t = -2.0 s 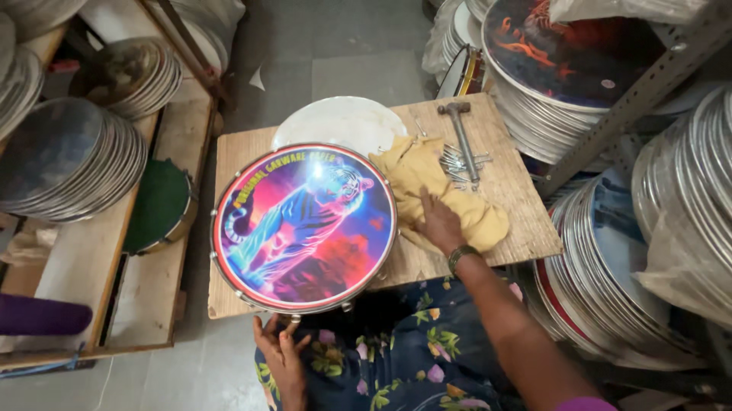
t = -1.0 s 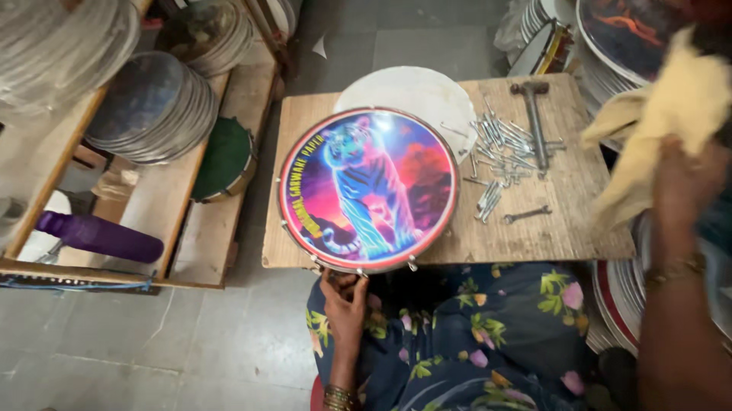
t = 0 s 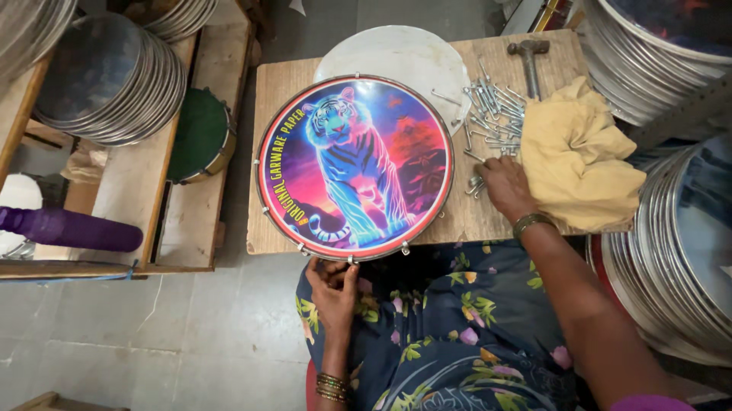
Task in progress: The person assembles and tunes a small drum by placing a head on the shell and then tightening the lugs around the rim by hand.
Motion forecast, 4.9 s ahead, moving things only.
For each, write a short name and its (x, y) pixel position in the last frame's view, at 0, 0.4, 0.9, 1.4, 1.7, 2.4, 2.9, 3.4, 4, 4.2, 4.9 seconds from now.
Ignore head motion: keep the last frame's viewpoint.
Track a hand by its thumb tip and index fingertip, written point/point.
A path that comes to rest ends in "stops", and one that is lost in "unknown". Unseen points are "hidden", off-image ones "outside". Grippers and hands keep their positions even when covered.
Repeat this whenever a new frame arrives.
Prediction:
metal hook bolt: hidden hidden (473, 206) (473, 212) (476, 215) (476, 218) (481, 215) (474, 219) (470, 222) (469, 222) (442, 218)
left hand: (352, 267)/(320, 253) (352, 268)/(329, 261) (355, 270)/(347, 267) (360, 272)/(353, 269) (360, 273)/(354, 267) (381, 261)/(381, 253) (361, 262)/(361, 257) (344, 261)/(347, 255) (336, 257)/(342, 251) (339, 256)/(344, 250) (375, 261)/(377, 256)
right hand: (489, 178)/(477, 171) (503, 188)/(503, 184) (469, 217)/(472, 195) (470, 218)/(474, 214) (473, 214)/(483, 183) (476, 211)/(485, 181) (478, 212)/(488, 181) (473, 215)/(480, 185) (469, 218)/(477, 189) (468, 218)/(475, 188) (431, 219)/(442, 200)

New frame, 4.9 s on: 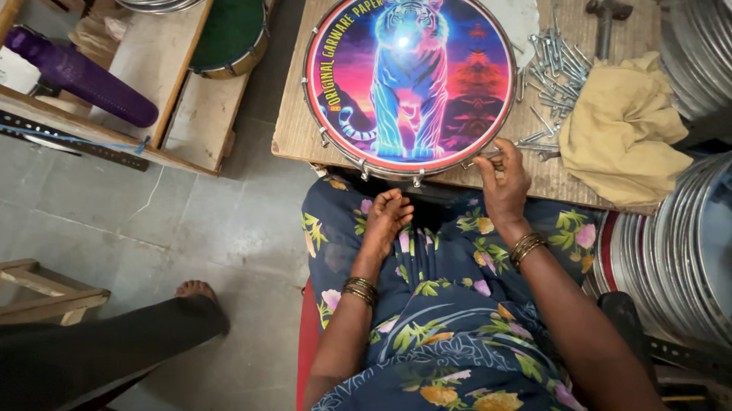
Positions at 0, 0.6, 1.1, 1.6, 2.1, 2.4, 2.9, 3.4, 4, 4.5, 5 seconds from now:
steel drum with tiger-print head: (409, 85) (416, 82) (418, 82) (419, 90) (417, 87) (417, 88) (421, 101) (452, 111) (422, 97) (425, 89) (423, 83)
metal hook bolt: (489, 159) (475, 159) (479, 156) (481, 151) (483, 154) (486, 156) (506, 145) (480, 89) (416, 51) (428, 44) (429, 40)
left hand: (398, 197)/(399, 193) (458, 191)/(455, 180) (471, 169)/(478, 152) (475, 168)/(481, 149) (400, 108)/(378, 84) (333, 121)/(303, 117) (339, 149)/(347, 146) (369, 192)/(416, 182) (338, 203)/(357, 189) (356, 249)/(366, 228) outside/(487, 391)
right hand: (477, 158)/(495, 140) (468, 167)/(491, 133) (473, 171)/(490, 134) (471, 172)/(491, 135) (469, 167)/(496, 135) (474, 166)/(481, 157) (502, 157)/(504, 150) (507, 105)/(510, 82) (444, 61)/(447, 40) (452, 59)/(462, 43) (453, 58)/(463, 42)

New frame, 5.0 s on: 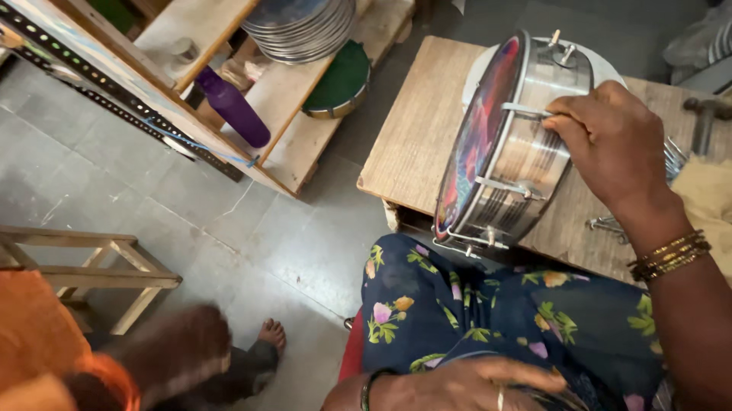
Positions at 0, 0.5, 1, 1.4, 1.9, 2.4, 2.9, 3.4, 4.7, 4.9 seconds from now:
steel drum with tiger-print head: (512, 143) (524, 143) (514, 145) (527, 142) (547, 138) (538, 146) (532, 157) (515, 167) (518, 146) (520, 148)
metal hook bolt: (526, 110) (517, 113) (514, 117) (515, 119) (533, 131) (518, 123) (523, 115) stops
small metal nut: hidden hidden hidden hidden hidden hidden (622, 138) (561, 126) (558, 118) (559, 119)
left hand: outside (531, 187)/(520, 141) (490, 126)/(484, 79) (492, 130)/(483, 78) (512, 135)/(491, 86) (501, 135)/(475, 85) (508, 129)/(482, 113) (498, 126)/(478, 105) stops
right hand: (545, 126)/(556, 115) (536, 127)/(541, 111) (619, 134)/(619, 92) (632, 180)/(635, 173) (601, 160)/(604, 150) (597, 180)/(598, 175) (618, 151)/(624, 133) (561, 134)/(566, 115) (563, 120)/(566, 111) (566, 117)/(564, 111)

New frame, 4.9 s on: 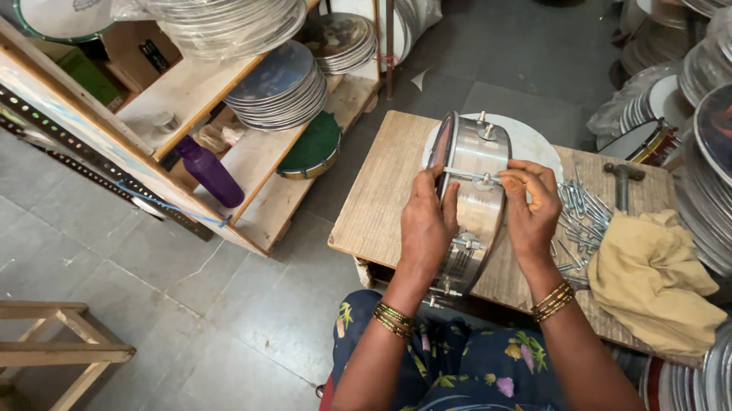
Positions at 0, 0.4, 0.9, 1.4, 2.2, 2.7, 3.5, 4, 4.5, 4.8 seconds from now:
steel drum with tiger-print head: (470, 202) (471, 203) (472, 205) (471, 204) (471, 213) (502, 215) (487, 228) (502, 235) (498, 231) (504, 231)
metal hook bolt: (470, 175) (473, 176) (472, 176) (474, 175) (475, 197) (506, 186) (477, 238) (492, 273) (486, 255) (492, 267)
small metal nut: (499, 179) (502, 181) (501, 183) (501, 180) (500, 216) (503, 227) (508, 246) (526, 286) (519, 265) (525, 278)
left hand: (454, 184)/(438, 168) (457, 185)/(441, 168) (458, 186)/(441, 167) (458, 186)/(442, 167) (454, 202)/(447, 167) (493, 195)/(479, 157) (458, 257)/(436, 218) (470, 286)/(455, 247) (465, 275)/(448, 235) (471, 281)/(456, 241)
right hand: (503, 178)/(502, 174) (499, 186)/(504, 175) (501, 182)/(507, 174) (505, 180)/(505, 176) (499, 220)/(506, 212) (537, 204)/(536, 201) (516, 245)/(512, 238) (523, 288)/(533, 279) (530, 250)/(551, 221) (537, 259)/(565, 225)

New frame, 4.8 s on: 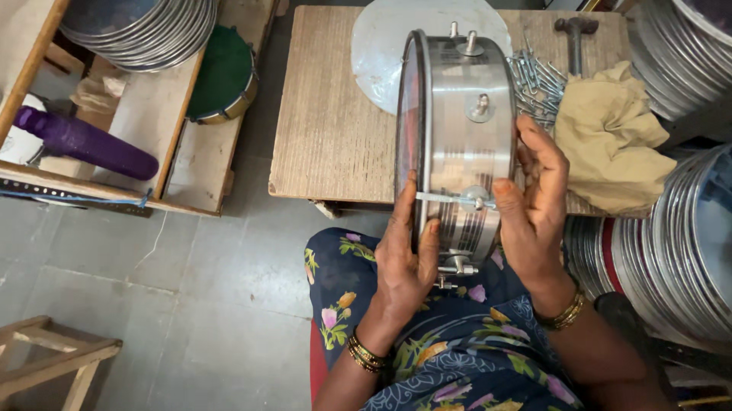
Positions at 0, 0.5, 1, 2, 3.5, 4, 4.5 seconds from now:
steel drum with tiger-print head: (457, 154) (450, 163) (453, 163) (450, 168) (454, 166) (461, 168) (464, 169)
metal hook bolt: (452, 200) (442, 197) (449, 205) (454, 208) (461, 207) (463, 213) (464, 213)
left hand: (432, 221)/(404, 180) (425, 221)/(397, 182) (433, 228)/(405, 190) (433, 228)/(404, 195) (442, 226)/(416, 193) (445, 232)/(421, 198) (444, 232)/(421, 199)
right hand: (500, 178)/(527, 129) (491, 189)/(508, 144) (489, 210)/(496, 194) (504, 210)/(518, 185) (507, 198)/(544, 160) (508, 186)/(536, 149) (501, 215)/(510, 207)

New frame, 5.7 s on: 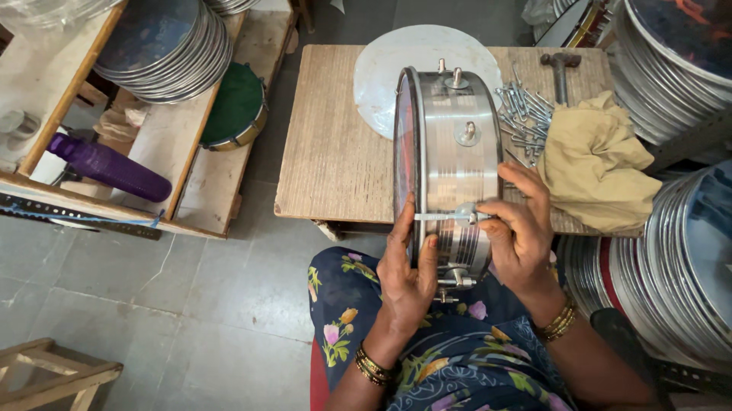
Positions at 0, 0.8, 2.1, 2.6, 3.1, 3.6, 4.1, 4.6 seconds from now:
steel drum with tiger-print head: (447, 179) (450, 180) (446, 177) (446, 177) (447, 178) (444, 190) (436, 200) (434, 212)
metal hook bolt: (446, 216) (449, 219) (441, 216) (439, 217) (444, 211) (445, 234) (435, 262) (422, 281)
small metal nut: (475, 217) (477, 221) (470, 217) (466, 218) (471, 212) (457, 235) (449, 262) hidden
left hand: (431, 236)/(405, 202) (432, 237)/(406, 204) (427, 234)/(401, 202) (424, 236)/(398, 204) (427, 233)/(403, 198) (427, 191)/(392, 146) (413, 216)/(387, 176) (397, 212)/(379, 177)
right hand: (481, 218)/(484, 208) (477, 227)/(488, 209) (468, 220)/(477, 208) (470, 219)/(476, 207) (473, 210)/(476, 202) (459, 239)/(465, 224) (447, 268)/(452, 253) (483, 229)/(469, 234)

